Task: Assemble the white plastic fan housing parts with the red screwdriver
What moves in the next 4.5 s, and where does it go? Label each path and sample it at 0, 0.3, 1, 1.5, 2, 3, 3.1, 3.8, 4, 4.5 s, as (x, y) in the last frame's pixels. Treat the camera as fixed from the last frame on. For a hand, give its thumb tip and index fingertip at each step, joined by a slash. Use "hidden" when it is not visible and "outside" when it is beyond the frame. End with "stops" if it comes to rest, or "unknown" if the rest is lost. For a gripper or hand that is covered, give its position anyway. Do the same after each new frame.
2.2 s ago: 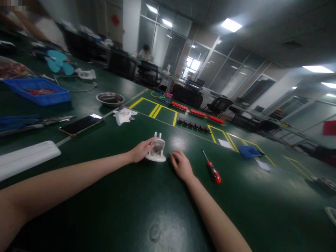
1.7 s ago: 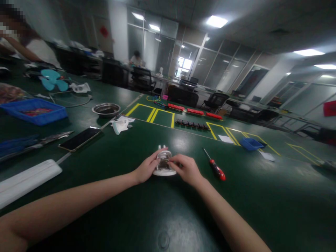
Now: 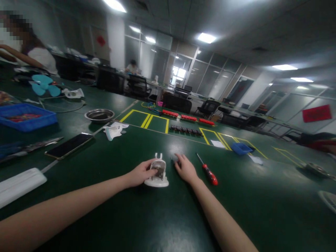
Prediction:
right hand: (177, 162)/(175, 154) (176, 163)/(171, 158) (175, 163)/(174, 163) stops

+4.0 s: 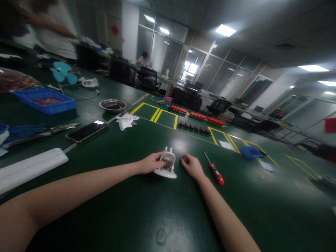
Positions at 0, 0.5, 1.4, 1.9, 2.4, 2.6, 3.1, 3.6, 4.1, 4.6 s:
right hand: (182, 159)/(182, 160) (182, 159)/(182, 160) (182, 159)/(182, 159) (182, 160)/(182, 159) (182, 160)/(182, 160) (183, 157)/(183, 157) (172, 167)/(170, 166) (170, 166)/(171, 166) (170, 165)/(176, 166) (171, 164)/(176, 167)

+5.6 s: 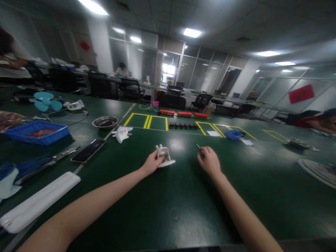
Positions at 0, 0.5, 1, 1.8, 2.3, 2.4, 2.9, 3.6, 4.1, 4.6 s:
white fan motor housing with grille: (165, 157) (160, 154) (156, 149) stops
red and black screwdriver: (202, 150) (206, 158) (188, 168) (179, 170) (176, 172) (175, 171) (177, 171) stops
left hand: (164, 157)/(167, 151) (159, 151)/(159, 146) (156, 149)/(157, 145) (157, 149)/(157, 144) stops
right hand: (199, 155)/(200, 152) (204, 158)/(206, 158) (191, 172)/(189, 166) (181, 175)/(179, 166) (177, 176)/(173, 169) (177, 176)/(173, 168) (178, 176)/(180, 160) (178, 176)/(183, 158) (177, 174)/(184, 157) (177, 172)/(183, 160)

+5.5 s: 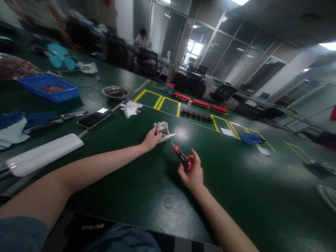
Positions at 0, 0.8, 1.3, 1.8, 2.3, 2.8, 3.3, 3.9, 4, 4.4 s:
white fan motor housing with grille: (164, 132) (165, 132) (165, 132) (165, 131) (165, 133) (164, 132) (165, 132) (169, 137) (173, 136) (212, 138)
red and black screwdriver: (182, 157) (183, 157) (182, 158) (182, 158) (182, 159) (181, 159) (190, 168) (171, 174) stops
left hand: (162, 132)/(165, 127) (163, 133)/(166, 127) (163, 134)/(166, 127) (162, 134)/(166, 127) (163, 134)/(166, 127) (162, 133)/(166, 128) (163, 133)/(166, 127) (167, 136)/(170, 129) (172, 134)/(175, 128) (219, 137)/(221, 135)
right hand: (183, 164)/(192, 149) (182, 164)/(193, 148) (183, 165)/(191, 149) (184, 164)/(191, 150) (184, 165)/(187, 153) (183, 165)/(186, 154) (192, 173)/(191, 166) (175, 183)/(172, 172) (174, 184)/(171, 171) (171, 186)/(169, 171)

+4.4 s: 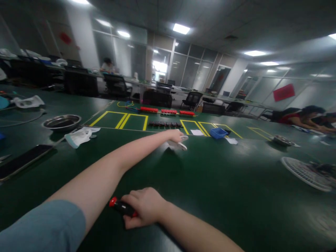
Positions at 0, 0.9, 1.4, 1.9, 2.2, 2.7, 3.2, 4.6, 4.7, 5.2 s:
white fan motor housing with grille: (177, 143) (186, 145) stops
red and black screwdriver: (122, 207) (124, 201) (137, 178) (157, 165) (157, 166) (158, 166) (158, 166) (157, 167) (157, 166) (174, 162)
white clip base with blue edge: (79, 138) (79, 138) (79, 138) (79, 138) (79, 138) (90, 139) (90, 143) (83, 142) stops
left hand: (182, 142)/(185, 139) (174, 139)/(176, 136) (72, 142)/(76, 140) (81, 144)/(79, 136) (85, 142)/(79, 130) (91, 142)/(87, 136) (82, 137)/(82, 140) (124, 186)/(129, 183) (124, 184)/(129, 180) (115, 152)/(120, 156)
right hand: (123, 224)/(123, 202) (130, 213)/(126, 198) (139, 185)/(139, 177) (153, 170)/(160, 166) (154, 170)/(160, 167) (155, 170)/(160, 168) (155, 171)/(160, 168) (155, 172)/(160, 168) (156, 172)/(161, 169) (172, 166)/(178, 165)

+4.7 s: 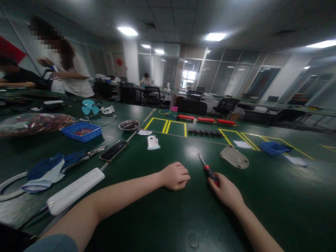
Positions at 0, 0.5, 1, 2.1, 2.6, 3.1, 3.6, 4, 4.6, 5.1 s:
red and black screwdriver: (210, 174) (226, 172) stops
white clip base with blue edge: (153, 143) (153, 143) (153, 143) (176, 156) (178, 173) (180, 180) stops
small white hinge arm: hidden (174, 174) (179, 181) (179, 181) (179, 181) (183, 194) (200, 188) (207, 175) stops
small grey round knob: (155, 136) (155, 136) (155, 136) (155, 136) (155, 136) (155, 136) (159, 141) (161, 144) (166, 151) (168, 164)
left hand: (186, 182)/(188, 180) (175, 154)/(177, 157) (178, 160)/(179, 161) (177, 164)/(179, 150) (180, 165)/(186, 159) (184, 166)/(188, 165) (159, 145)/(159, 141) (161, 142)/(158, 136) (165, 158)/(167, 153) (164, 171)/(170, 168)
right hand: (211, 179)/(213, 176) (226, 176)/(231, 177) (210, 181)/(210, 172) (188, 207)/(181, 187) (199, 194)/(193, 182) (195, 200)/(187, 190) (206, 192)/(201, 184) (210, 179)/(209, 176) (210, 178)/(210, 173) (209, 179)/(209, 173)

